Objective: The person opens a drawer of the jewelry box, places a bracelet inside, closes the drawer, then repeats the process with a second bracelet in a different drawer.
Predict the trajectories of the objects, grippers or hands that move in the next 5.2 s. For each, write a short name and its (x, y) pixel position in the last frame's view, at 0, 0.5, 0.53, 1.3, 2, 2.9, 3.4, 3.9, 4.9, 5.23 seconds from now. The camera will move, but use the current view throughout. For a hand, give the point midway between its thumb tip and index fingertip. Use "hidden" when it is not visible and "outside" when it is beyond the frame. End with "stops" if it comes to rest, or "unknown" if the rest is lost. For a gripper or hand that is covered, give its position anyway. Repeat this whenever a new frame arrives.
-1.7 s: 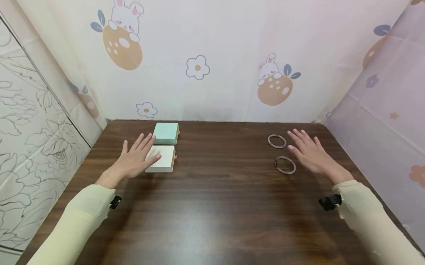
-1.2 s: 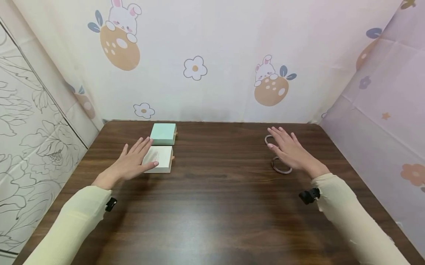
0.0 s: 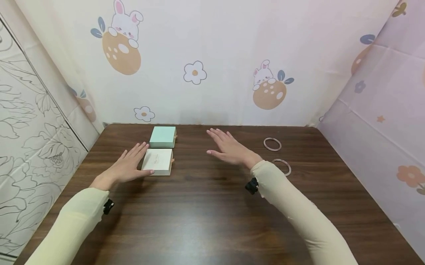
white jewelry box with sliding drawer: (157, 161) (157, 161) (157, 161) (157, 161) (156, 161) (159, 161) (165, 161) (175, 161) (197, 160) (204, 161)
right hand: (215, 141) (188, 152) (186, 153) (170, 159) (169, 161) (174, 166) (178, 162) (187, 161) (210, 161) (218, 162)

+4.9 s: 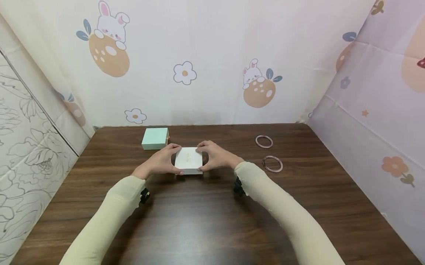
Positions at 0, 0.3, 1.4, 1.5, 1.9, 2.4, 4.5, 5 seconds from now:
white jewelry box with sliding drawer: (189, 160) (196, 160) (204, 163) (204, 163) (204, 164) hidden (205, 163) (204, 164)
left hand: (188, 160) (196, 160) (204, 163) stops
right hand: (202, 161) (209, 161) (217, 163) (218, 163) (220, 158) (227, 162) (229, 165) (230, 165)

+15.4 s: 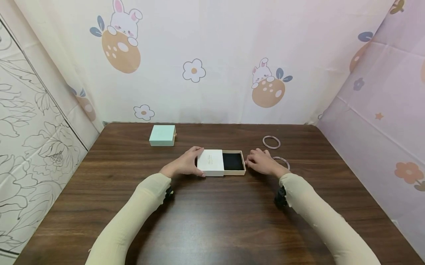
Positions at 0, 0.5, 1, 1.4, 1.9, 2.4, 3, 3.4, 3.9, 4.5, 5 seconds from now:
pinkish bangle bracelet with dark patch: (280, 164) (280, 164) (280, 164) (280, 164) (280, 164) (280, 165) (278, 163) (277, 162) (273, 160) (267, 157) (262, 156)
right hand: (253, 165) (267, 161) (281, 161) (286, 164) (287, 166) (287, 167) (285, 164) (284, 164) (280, 162) (274, 159) (269, 158)

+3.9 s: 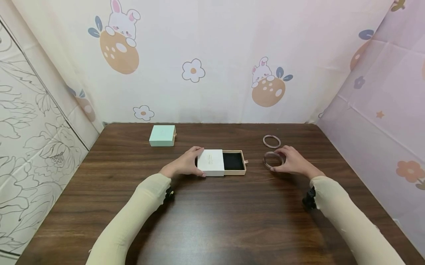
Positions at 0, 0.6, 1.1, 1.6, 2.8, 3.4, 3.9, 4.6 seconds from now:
pinkish bangle bracelet with dark patch: (273, 160) (267, 157) (262, 156) (256, 155) (244, 156) (237, 157) (234, 158) (233, 160)
right hand: (281, 162) (274, 159) (269, 158) (263, 157) (252, 156) (244, 158) (241, 159) (239, 160)

